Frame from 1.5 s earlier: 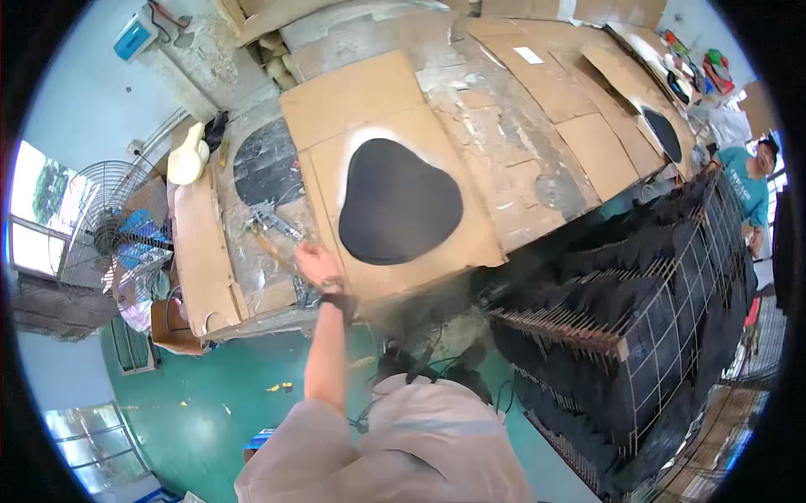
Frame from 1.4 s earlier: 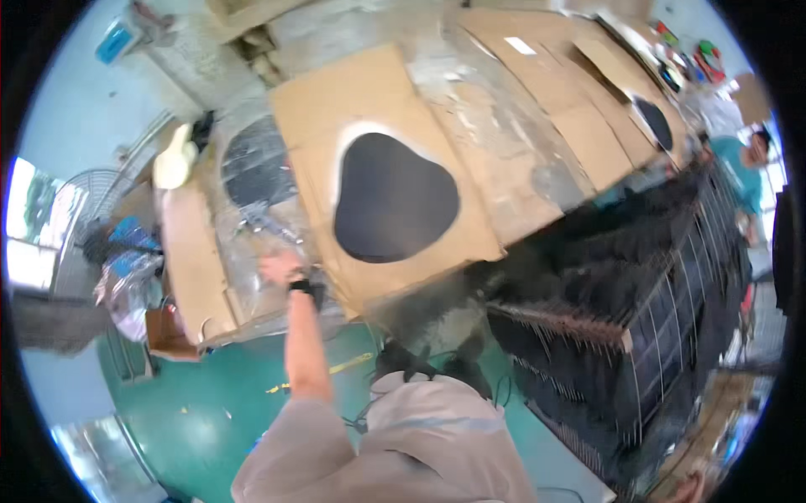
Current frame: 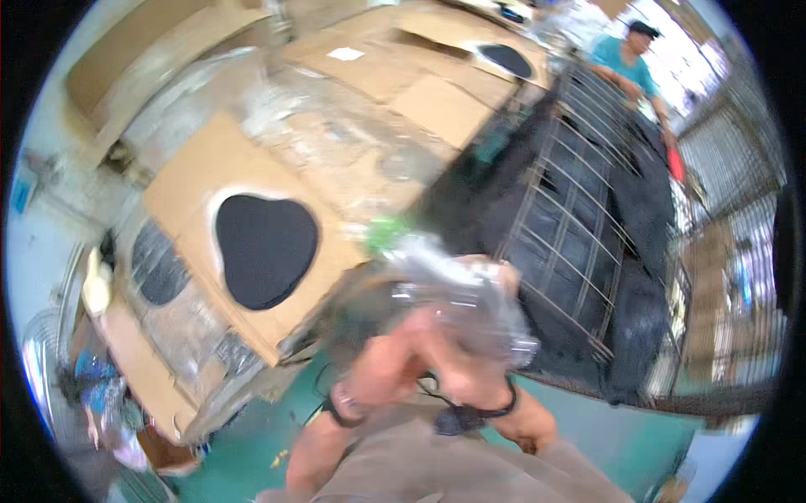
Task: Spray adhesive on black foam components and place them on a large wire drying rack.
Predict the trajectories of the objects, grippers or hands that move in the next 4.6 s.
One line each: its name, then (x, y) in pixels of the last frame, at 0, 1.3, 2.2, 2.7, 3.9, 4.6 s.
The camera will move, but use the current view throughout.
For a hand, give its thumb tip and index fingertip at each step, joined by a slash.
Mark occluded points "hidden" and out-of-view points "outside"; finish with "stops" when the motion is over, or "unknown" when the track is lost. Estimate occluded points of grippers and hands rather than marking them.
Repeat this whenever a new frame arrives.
metal spray gun with green collar: (435, 268) (379, 373) (403, 348) (344, 349) (384, 354) (372, 340)
left hand: (416, 365)/(427, 335) (315, 392)/(317, 388) (317, 394)/(320, 389) (320, 387)/(324, 386) (320, 388)/(324, 387) (255, 304)/(250, 303)
right hand: (407, 331)/(432, 291) (413, 386)/(391, 339) (428, 369)/(409, 320) (373, 368)/(356, 318) (422, 366)/(393, 321) (404, 359)/(379, 307)

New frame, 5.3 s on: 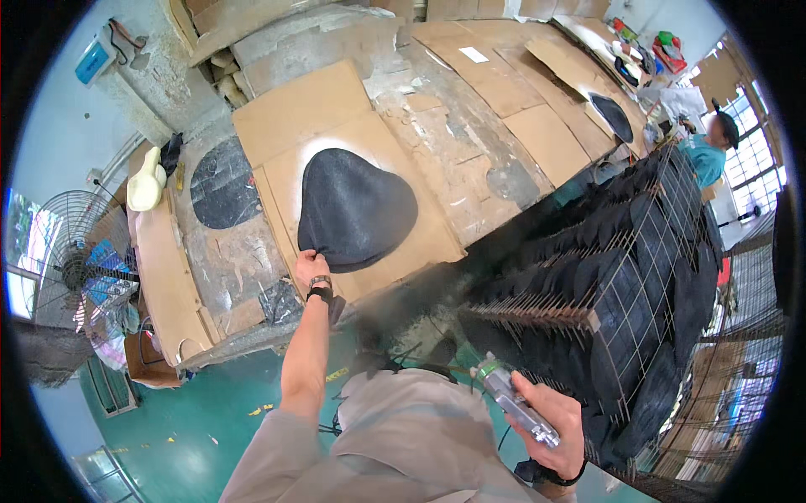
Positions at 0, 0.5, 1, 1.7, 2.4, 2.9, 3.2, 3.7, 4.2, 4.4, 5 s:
metal spray gun with green collar: (515, 401) (528, 405) (527, 411) (553, 414) (550, 405) (541, 369) (525, 361) (537, 361) (507, 340) (515, 322) (528, 348)
black saddle-shaped foam piece: (355, 209) (388, 184) (570, 107) (720, 368) (636, 316) stops
left hand: (318, 256)/(312, 253) (330, 171)/(328, 167) (471, 6)/(499, 2) (732, 282)/(738, 291) (462, 270)/(461, 265) (337, 388)/(338, 390) (337, 374)/(340, 377) (339, 361)/(345, 361) stops
right hand: (509, 419)/(519, 374) (527, 424)/(537, 380) (523, 425)/(541, 388) (546, 431)/(569, 394) (546, 427)/(558, 381) (528, 389)/(538, 345) (520, 381)/(524, 334) (536, 378)/(536, 331) (502, 363)/(502, 315) (509, 343)/(511, 296) (529, 367)/(523, 321)

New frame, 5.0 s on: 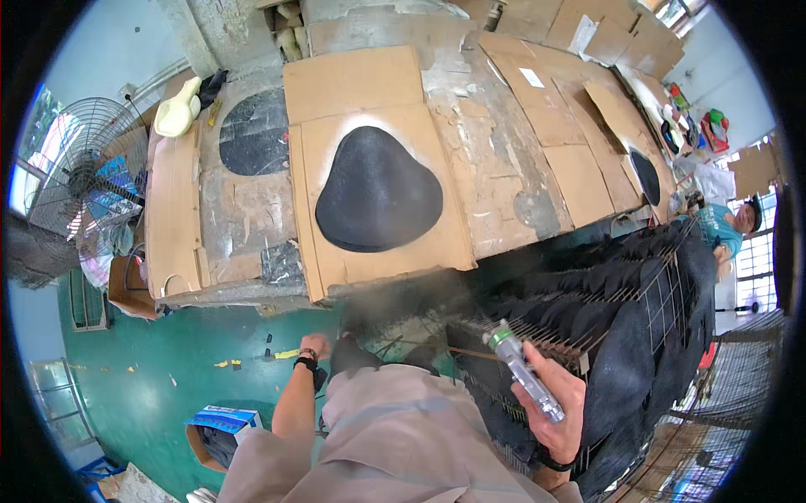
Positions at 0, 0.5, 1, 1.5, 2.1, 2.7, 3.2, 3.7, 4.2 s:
metal spray gun with green collar: (524, 372) (532, 371) (532, 400) (518, 407) (504, 423) (510, 423) (511, 423) (519, 410) (516, 400)
black saddle-shaped foam piece: (377, 194) (377, 194) (377, 194) (396, 186) (599, 143) (723, 317) (658, 302) stops
left hand: (323, 340)/(327, 340) (318, 308)/(317, 312) (335, 233)/(328, 229) (346, 177)/(344, 175) (532, 56)/(543, 45) (737, 227)/(740, 233) (625, 230)/(607, 230) (386, 287)/(385, 293) (319, 357)/(322, 360)
right hand: (519, 391)/(526, 345) (517, 388)/(534, 351) (525, 415)/(538, 371) (506, 421)/(527, 384) (497, 440)/(524, 406) (498, 442)/(528, 408) (502, 442)/(531, 407) (511, 432)/(534, 390) (506, 418)/(519, 377)

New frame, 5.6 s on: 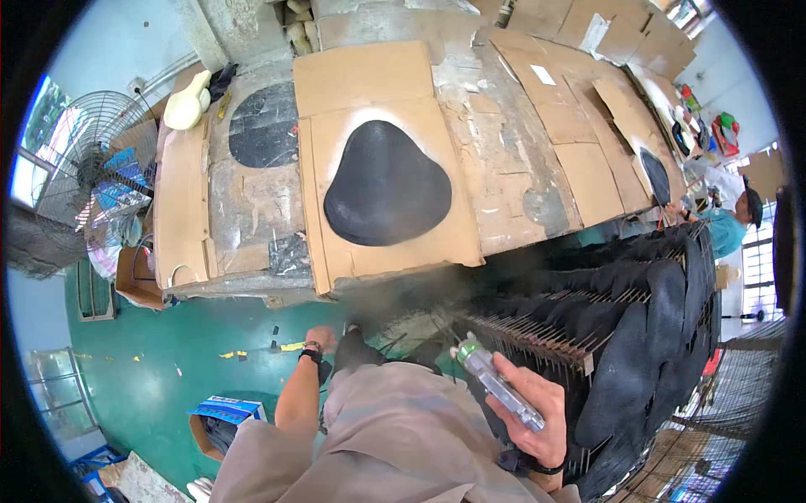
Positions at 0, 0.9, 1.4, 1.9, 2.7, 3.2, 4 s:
metal spray gun with green collar: (497, 384) (514, 379) (522, 378) (515, 390) (485, 415) (485, 418) (480, 402)
left hand: (329, 331)/(333, 334) (324, 330)/(326, 331) (327, 333)/(327, 333) (333, 230)/(325, 225) (333, 225)/(327, 223) (330, 223)/(326, 221) (330, 205)/(331, 203)
right hand: (497, 402)/(502, 355) (520, 401)/(527, 352) (512, 396)/(524, 354) (506, 404)/(523, 363) (470, 427)/(494, 391) (474, 431)/(491, 397) (469, 414)/(489, 382)

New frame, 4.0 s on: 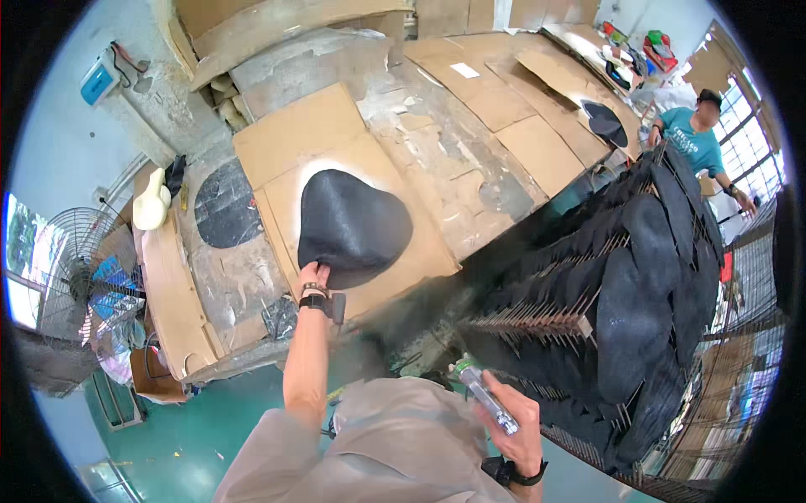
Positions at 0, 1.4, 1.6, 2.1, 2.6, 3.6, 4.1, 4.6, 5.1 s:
metal spray gun with green collar: (486, 396) (513, 384) (522, 384) (526, 382) (514, 374) (484, 356) (506, 346) (500, 340) (482, 365)
black saddle-shaped foam piece: (351, 224) (754, 354) (724, 392) (654, 417) stops
left hand: (321, 254)/(321, 252) (740, 227)/(746, 231) unknown
right hand: (479, 410)/(489, 375) (508, 404)/(525, 375) (516, 403)/(535, 375) (518, 403)/(532, 376) (518, 396)/(523, 358) (486, 369)/(483, 336) (498, 369)/(499, 325) (496, 361)/(495, 314) (487, 380)/(478, 337)

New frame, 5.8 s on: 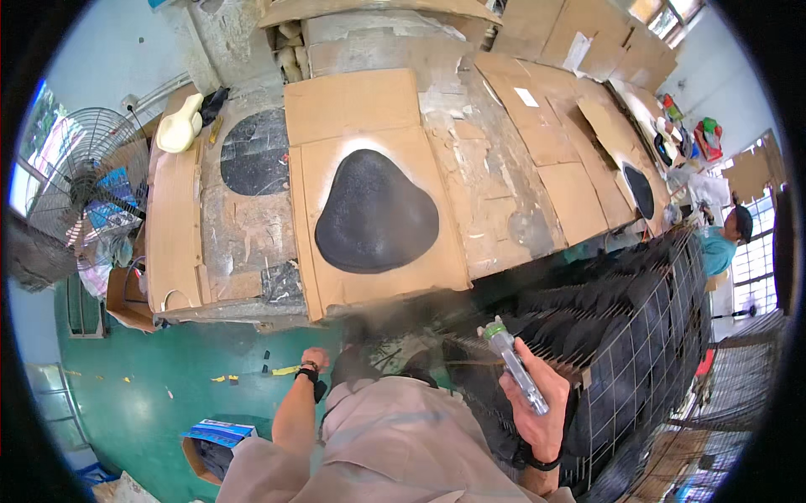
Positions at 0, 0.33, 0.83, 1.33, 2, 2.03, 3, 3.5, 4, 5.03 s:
metal spray gun with green collar: (515, 366) (529, 385) (528, 409) (503, 407) (525, 411) (524, 412) (512, 425) (511, 432) (509, 437) (529, 399)
black saddle-shaped foam piece: (374, 215) (374, 215) (374, 215) (374, 215) (385, 217) (387, 218) (657, 213) (708, 378) (660, 408) hidden
left hand: (324, 351)/(327, 351) (323, 355)/(326, 359) (335, 373)/(333, 372) (340, 327)/(341, 334) (337, 250)/(332, 246) (337, 249)/(332, 245) (598, 48)/(608, 54) (759, 316)/(757, 327) (687, 343)/(685, 325) (317, 373)/(323, 375)
right hand: (504, 383)/(518, 342) (514, 399)/(534, 360) (522, 426)/(530, 389) (505, 420)/(507, 382) (511, 426)/(529, 392) (510, 424)/(529, 391) (504, 445)/(527, 417) (501, 448)/(521, 430) (499, 454)/(519, 432) (515, 414)/(534, 376)

